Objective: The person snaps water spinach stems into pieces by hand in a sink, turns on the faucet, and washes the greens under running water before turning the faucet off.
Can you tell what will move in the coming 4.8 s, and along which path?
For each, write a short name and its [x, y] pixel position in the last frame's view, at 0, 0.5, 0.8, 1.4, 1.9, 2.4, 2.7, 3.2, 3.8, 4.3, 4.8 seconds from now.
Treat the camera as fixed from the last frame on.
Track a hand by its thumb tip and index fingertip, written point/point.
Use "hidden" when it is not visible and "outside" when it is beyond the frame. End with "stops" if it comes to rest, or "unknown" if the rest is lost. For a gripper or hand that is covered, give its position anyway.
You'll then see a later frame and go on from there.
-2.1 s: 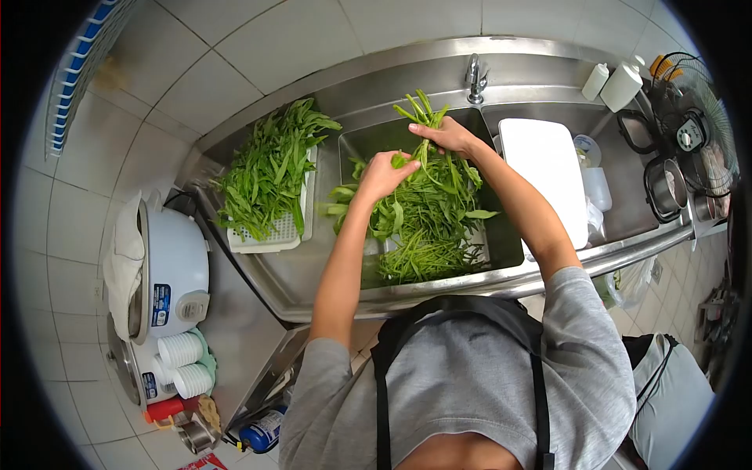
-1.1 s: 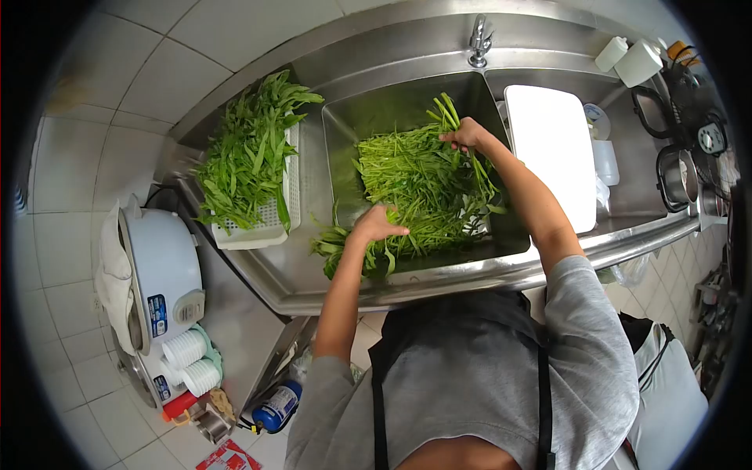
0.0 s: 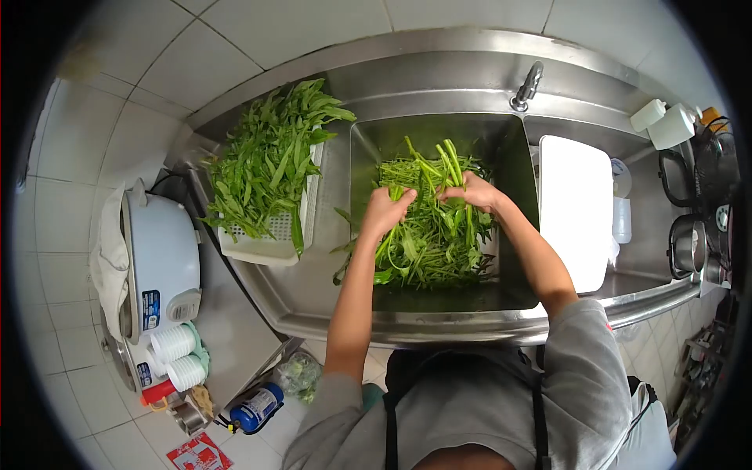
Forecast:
bunch of long water spinach stalks: [452, 192] [456, 211] [507, 209] [511, 198] [521, 191] [510, 183] [511, 189] [507, 194] [504, 188] stops
bunch of water spinach leaves: [388, 235] [412, 262] [403, 271] [441, 263] [418, 248] [432, 257] [416, 259] [402, 254] [372, 243] [408, 260] [420, 268]
left hand: [414, 192]/[410, 196] [443, 211]/[442, 211] [433, 237]/[426, 236] [482, 236]/[473, 218] [454, 219]/[446, 209] [468, 224]/[458, 218] [456, 231]/[447, 229] [453, 238]/[444, 232] [394, 195]/[389, 196] [443, 226]/[438, 227] [449, 230]/[440, 231]
right hand: [442, 195]/[440, 195] [449, 226]/[445, 216] [479, 195]/[479, 199] [512, 146]/[504, 167] [503, 160]/[507, 170] [496, 139]/[500, 154] [492, 142]/[506, 159] [493, 141]/[513, 166] [501, 137]/[510, 162] [503, 143]/[506, 165] [489, 147]/[501, 174]

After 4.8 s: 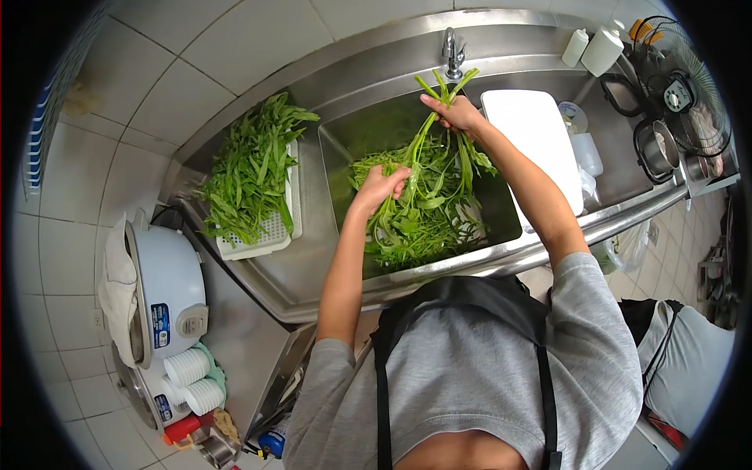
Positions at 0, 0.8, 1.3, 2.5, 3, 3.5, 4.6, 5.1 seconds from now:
bunch of water spinach leaves: [394, 211] [370, 203] [384, 192] [376, 196] [379, 192] [382, 190] [416, 204] [406, 205]
left hand: [409, 171]/[403, 176] [381, 162]/[379, 161] [407, 148]/[404, 147] [403, 151]/[398, 153] [382, 144]/[387, 150] [405, 145]/[403, 151] [443, 169]/[440, 171] [405, 162]/[403, 173]
right hand: [422, 99]/[441, 120] [432, 92]/[448, 109] [413, 99]/[428, 117] [413, 101]/[434, 119] [413, 107]/[432, 122] [409, 134]/[427, 141] [437, 96]/[428, 116] [423, 111]/[432, 131]

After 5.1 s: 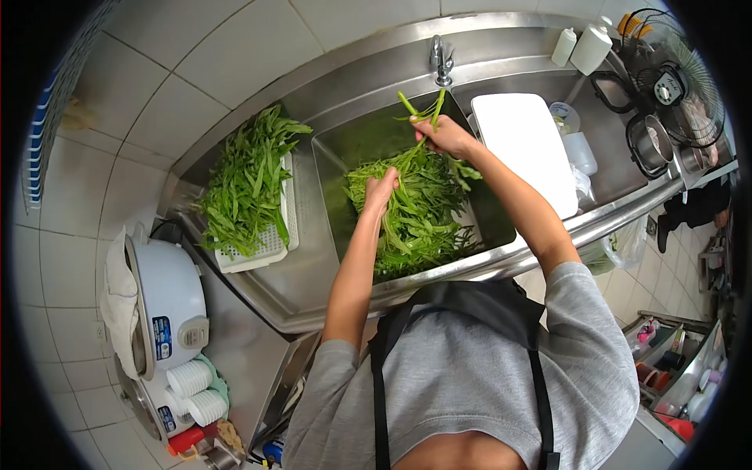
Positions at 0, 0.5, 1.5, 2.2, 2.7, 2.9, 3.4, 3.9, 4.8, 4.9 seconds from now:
bunch of long water spinach stalks: [435, 141] [436, 141] [449, 148] [428, 149] [423, 152] [420, 152] [419, 154] [418, 151] stops
bunch of water spinach leaves: [399, 214] [376, 206] [351, 224] [409, 207] [388, 206] [393, 216] [401, 210] [407, 224] stops
left hand: [396, 170]/[395, 182] [363, 168]/[370, 169] [383, 191]/[370, 191] [433, 166]/[422, 168] [413, 170]/[405, 173] [420, 179]/[409, 180] [413, 169]/[410, 175] [415, 175]/[422, 180] [414, 175]/[414, 178] [411, 175]/[412, 180]
right hand: [411, 120]/[421, 139] [415, 113]/[422, 132] [432, 145]/[426, 145] [421, 137]/[427, 139] [419, 142]/[426, 146] [416, 141]/[423, 146] [417, 141]/[418, 148] [420, 131]/[422, 138] stops

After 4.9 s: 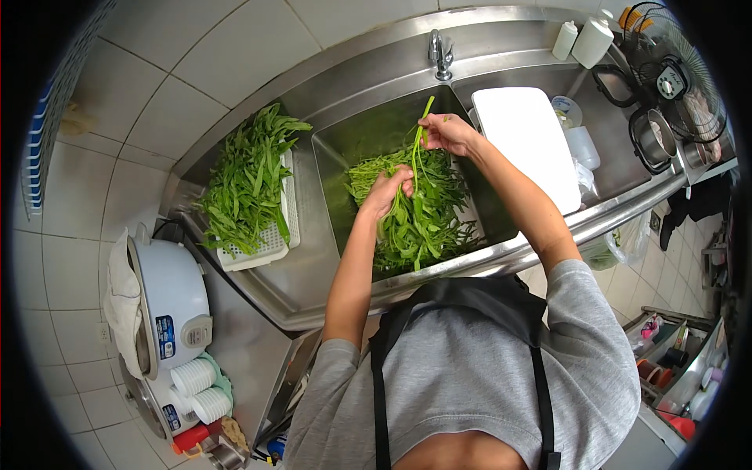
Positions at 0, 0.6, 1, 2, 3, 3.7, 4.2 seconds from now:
bunch of water spinach leaves: [408, 217] [382, 203] [372, 209] [382, 202] [414, 155] [443, 140] [440, 133]
left hand: [411, 171]/[412, 176] [403, 160]/[398, 161] [402, 177]/[397, 180] [408, 156]/[400, 157] [405, 116]/[408, 123] [444, 95]/[435, 94] [439, 102]/[420, 108]
right hand: [419, 121]/[421, 127] [407, 139]/[414, 144] [416, 133]/[416, 140] [411, 135]/[413, 142] [458, 76]/[454, 71] [438, 135]/[440, 111] [429, 124]/[419, 124]

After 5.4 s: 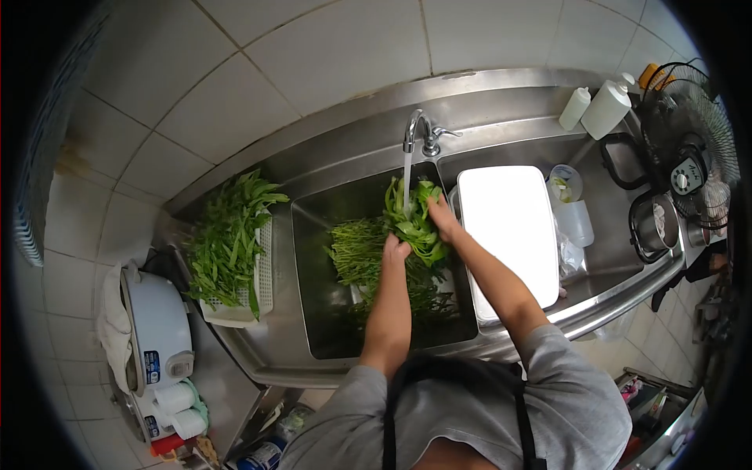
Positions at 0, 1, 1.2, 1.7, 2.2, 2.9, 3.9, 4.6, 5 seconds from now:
bunch of water spinach leaves: [415, 220] [397, 245] [397, 243] [415, 238] [414, 248] [266, 245] [241, 253] [249, 265] [249, 265]
left hand: [392, 224]/[402, 220] [366, 234]/[379, 228] [363, 235]/[374, 232] [420, 215]/[415, 210] [427, 228]/[425, 221] [244, 246]/[244, 243] [242, 275]/[234, 268] [348, 303]/[338, 290] [348, 311]/[341, 301]
right hand: [426, 191]/[429, 191] [388, 226]/[389, 217] [391, 215]/[397, 207] [413, 196]/[409, 197] [451, 108]/[440, 119] [288, 252]/[244, 239] [313, 237]/[313, 216] [392, 264]/[401, 259] [389, 297]/[380, 292]

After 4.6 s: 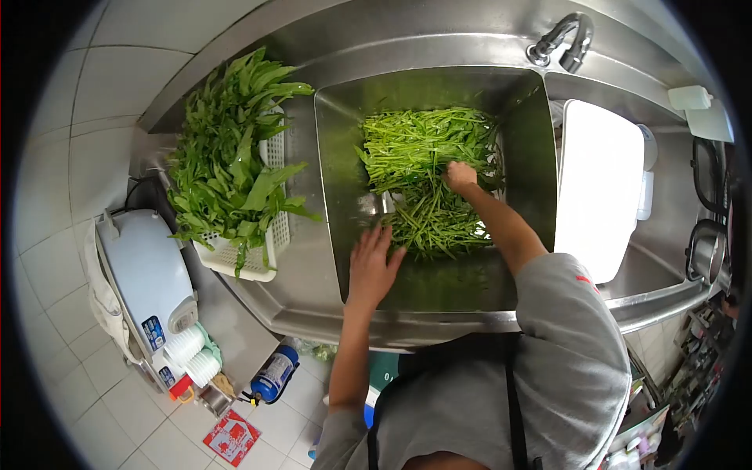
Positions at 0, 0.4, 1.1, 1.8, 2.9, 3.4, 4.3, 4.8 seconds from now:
thick bunch of water spinach stalks: hidden hidden hidden [457, 133] [493, 145] [490, 175] [523, 173] [507, 184]
left hand: [401, 250]/[386, 227] [390, 244]/[380, 227] [380, 239]/[367, 225] [384, 240]/[376, 227] [370, 129]/[383, 128] [441, 179]/[458, 182] [397, 175]/[400, 160] [447, 182]/[445, 177]
right hand: [442, 179]/[453, 172] [430, 214]/[419, 206] [403, 185]/[387, 172] [440, 115]/[431, 104] [470, 99]/[470, 89] [461, 143]/[459, 135] [500, 134]/[496, 127] [476, 151]/[474, 140]

